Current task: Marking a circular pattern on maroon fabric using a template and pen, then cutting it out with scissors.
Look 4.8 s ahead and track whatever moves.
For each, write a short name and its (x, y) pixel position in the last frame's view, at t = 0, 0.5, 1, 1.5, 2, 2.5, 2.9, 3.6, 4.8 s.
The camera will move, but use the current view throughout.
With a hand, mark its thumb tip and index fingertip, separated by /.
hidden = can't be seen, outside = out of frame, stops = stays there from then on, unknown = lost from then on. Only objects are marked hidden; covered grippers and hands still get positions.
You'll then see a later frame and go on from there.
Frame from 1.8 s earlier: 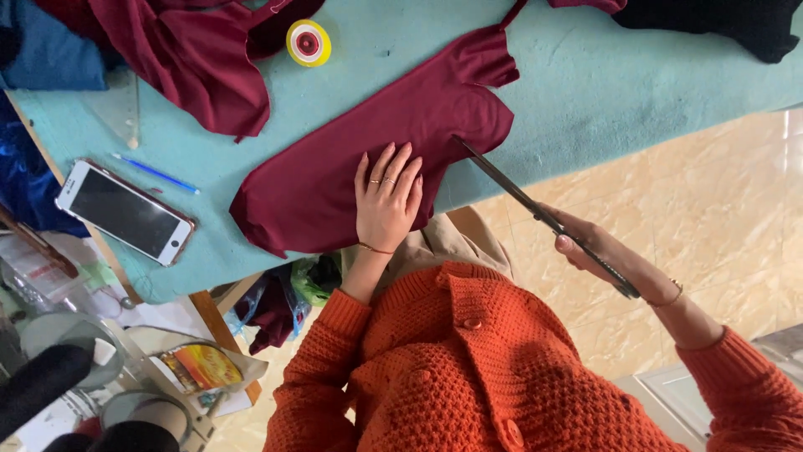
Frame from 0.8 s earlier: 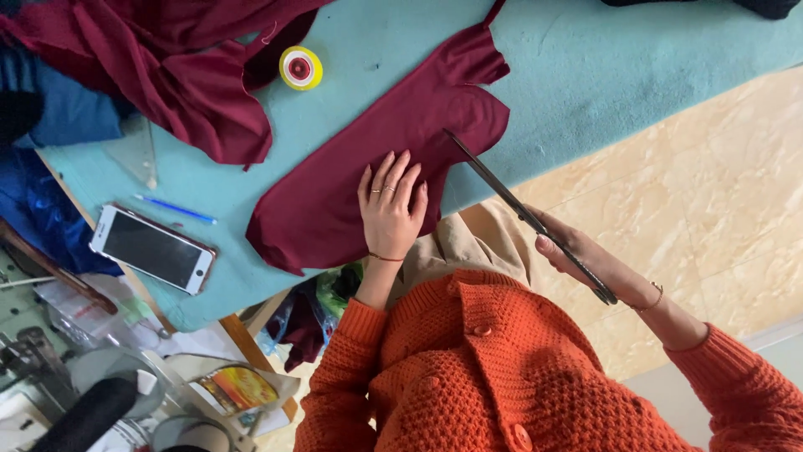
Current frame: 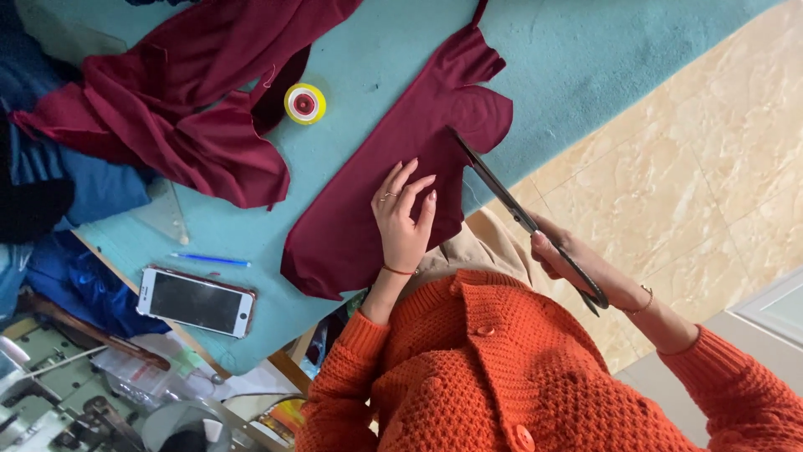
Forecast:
large black tailor's scissors: (528, 222) (502, 227) (478, 231) (460, 225) (443, 219) (428, 213) (419, 207) (414, 202) (588, 221)
left hand: (433, 191)/(434, 178) (406, 191)/(412, 177) (377, 153)/(382, 143) (383, 137)/(389, 125) (380, 136)/(388, 126) (380, 137)/(390, 127) (379, 137)/(391, 127) (381, 138)/(393, 128) (417, 129)/(419, 107)
right hand: (532, 232)/(514, 213) (502, 237)/(488, 216) (479, 240)/(463, 231) (454, 233)/(442, 245) (439, 220)/(433, 243) (426, 221)/(404, 233) (418, 215)/(393, 219) (410, 210)/(387, 210) (575, 252)/(559, 227)

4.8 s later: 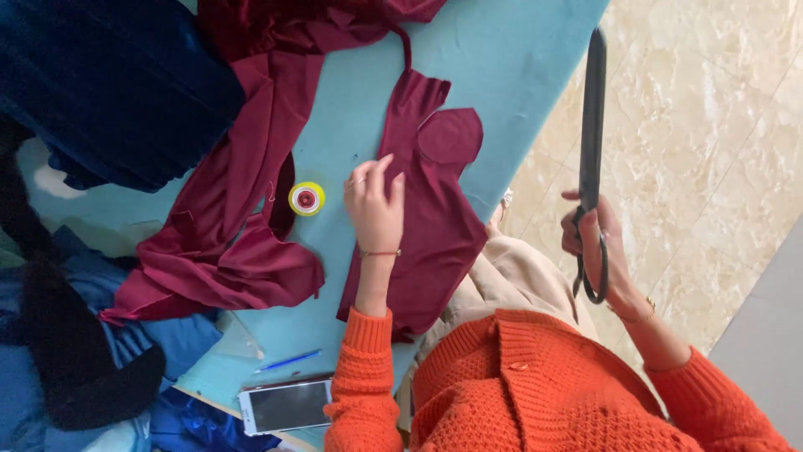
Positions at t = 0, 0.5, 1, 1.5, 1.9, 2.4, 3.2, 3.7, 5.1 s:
large black tailor's scissors: (590, 176) (639, 133) (677, 76) (649, 103) (641, 121) (651, 120) (663, 137) (643, 89) (644, 78)
round maroon fabric piece: (449, 137) (448, 148) (469, 44) (477, 86) (481, 78) (491, 86) stops
left hand: (399, 173)/(392, 156) (439, 145)/(425, 136) (471, 62)/(452, 66) (485, 107)/(463, 109) (500, 112)/(502, 100) (528, 121)/(519, 116) (504, 142)/(495, 115) stops
right hand: (591, 211)/(568, 193) (641, 159)/(620, 146) (685, 96)/(656, 92) (688, 99)/(626, 123) (678, 111)/(627, 130) (696, 120)/(626, 132) (714, 141)/(645, 158) (694, 84)/(627, 110) (688, 78)/(627, 87)

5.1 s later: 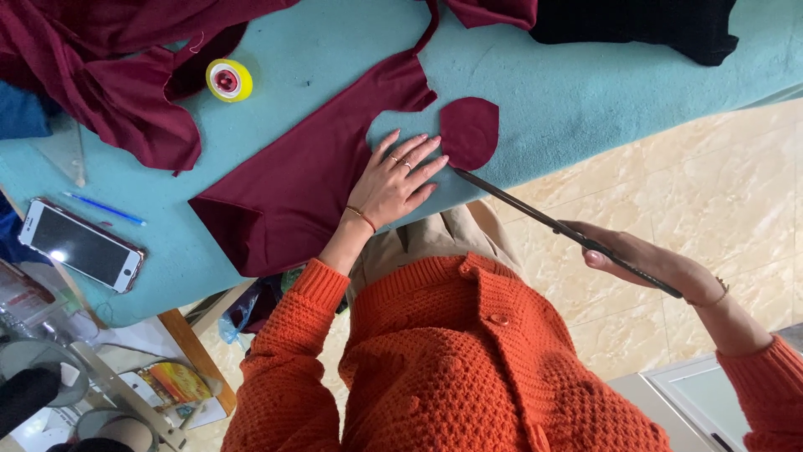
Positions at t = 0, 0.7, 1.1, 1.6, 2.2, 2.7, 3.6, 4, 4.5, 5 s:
large black tailor's scissors: (566, 231) (565, 230) (565, 227) (564, 232) (555, 263) (511, 242) (506, 239) (527, 242) (546, 227) (568, 207)
left hand: (435, 180)/(448, 156) (436, 181)/(451, 163) (436, 181)/(451, 163) (435, 180)/(446, 159) (461, 205)/(472, 176) (464, 203)/(482, 168) (459, 206)/(482, 170) (459, 205)/(482, 168) (470, 208)/(480, 164) (470, 200)/(468, 161)
right hand: (584, 260)/(554, 225) (583, 255)/(547, 226) (580, 255)/(553, 219) (570, 266)/(557, 219) (577, 295)/(538, 263) (508, 270)/(507, 237) (515, 262)/(491, 237) (533, 259)/(512, 238) (547, 247)/(534, 219) (574, 230)/(558, 205)

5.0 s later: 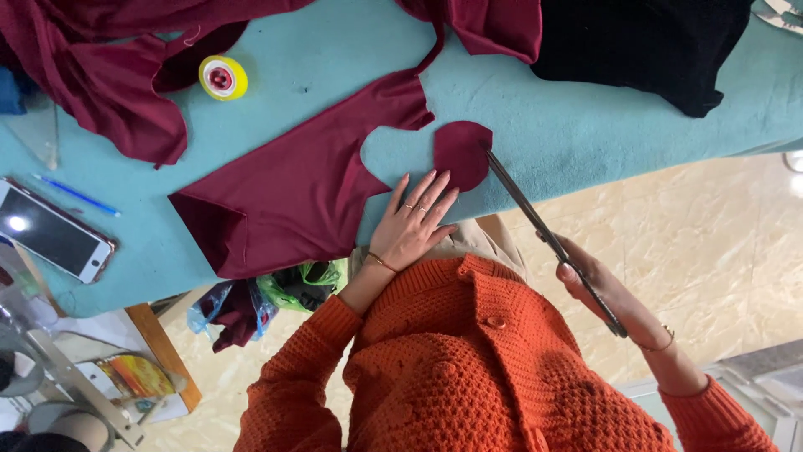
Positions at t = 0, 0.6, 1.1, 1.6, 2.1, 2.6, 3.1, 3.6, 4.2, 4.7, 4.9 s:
large black tailor's scissors: (553, 241) (573, 223) (579, 209) (562, 240) (548, 239) (553, 237) (557, 223) (558, 240) (557, 232) (568, 220) (569, 211)
round maroon fabric piece: (462, 154) (462, 154) (462, 154) (456, 159) (451, 163) (450, 163) (447, 163) (450, 166) stops
left hand: (459, 224)/(462, 187) (450, 208)/(440, 181) (446, 192)/(428, 186) (434, 186)/(425, 188) (436, 199)/(418, 181) (433, 200)/(419, 182) (427, 198)/(412, 180) (422, 191)/(414, 174) (447, 204)/(446, 187) (445, 203)/(439, 182) (445, 203)/(430, 176)
right hand: (557, 265)/(543, 237) (581, 250)/(559, 215) (592, 237)/(569, 202) (584, 260)/(550, 251) (562, 263)/(545, 238) (561, 255)/(542, 229) (559, 244)/(543, 212) (569, 261)/(549, 237) (564, 252)/(544, 219) (587, 250)/(557, 216) (584, 237)/(551, 207)

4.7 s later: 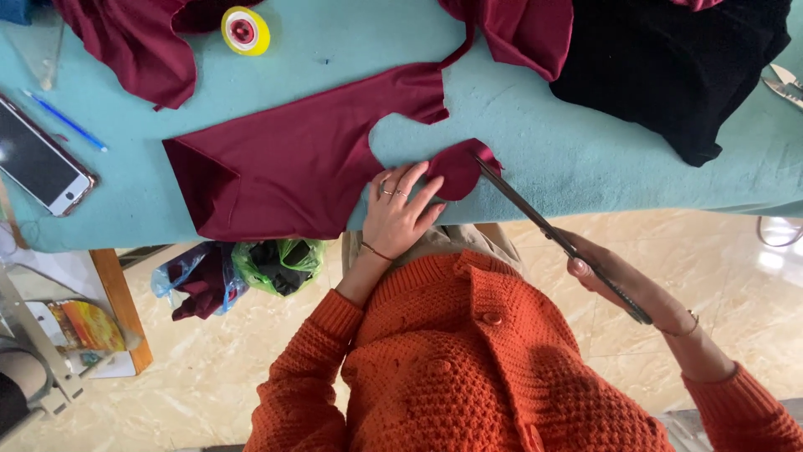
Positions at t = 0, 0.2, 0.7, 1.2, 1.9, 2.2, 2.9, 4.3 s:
large black tailor's scissors: (558, 239) (562, 228) (565, 233) (564, 250) (543, 263) (531, 255) (542, 234) (565, 194)
round maroon fabric piece: (455, 171) (455, 172) (456, 164) (460, 160) (434, 172) stops
left hand: (442, 201)/(440, 179) (442, 201)/(433, 171) (441, 172)/(424, 167) (450, 177)/(422, 139) (413, 180)/(399, 149) (424, 185)/(423, 161) (414, 185)/(412, 163) (409, 183)/(413, 164)
right hand: (572, 270)/(547, 234) (572, 256)/(544, 223) (572, 254)/(540, 218) (583, 272)/(546, 233) (542, 277)/(520, 242) (545, 276)/(523, 241) (545, 257)/(531, 222) (578, 216)/(552, 189)

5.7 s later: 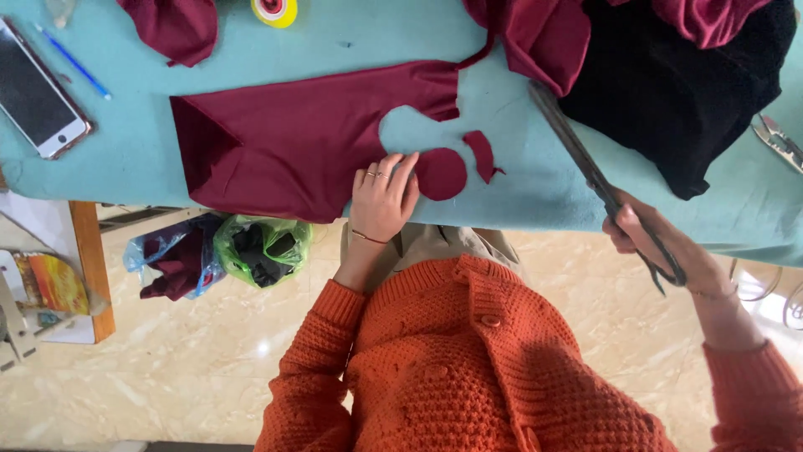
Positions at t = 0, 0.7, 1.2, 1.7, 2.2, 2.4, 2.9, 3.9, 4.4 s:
large black tailor's scissors: (605, 191) (547, 279) (541, 300) (515, 309) (522, 307) (510, 300) (520, 276) (532, 290) (516, 295)
round maroon fabric piece: (440, 173) (461, 184) (522, 170) stops
small curved maroon fabric scrap: (482, 153) (482, 153) (489, 133) (532, 117) (641, 77) stops
left hand: (414, 175)/(414, 154) (465, 193)/(456, 178) (497, 170)/(509, 135) (458, 147)/(471, 130) (521, 171)/(542, 138) (520, 156)/(535, 131) (492, 125)/(502, 116) (513, 134)/(519, 122) (515, 149)/(525, 136)
right hand: (621, 213)/(580, 197) (552, 291)/(530, 264) (563, 324)/(527, 288) (532, 332)/(495, 299) (528, 312)/(511, 281) (516, 326)/(510, 302) (516, 302)/(510, 272) (530, 312)/(518, 278) (517, 326)/(512, 296)

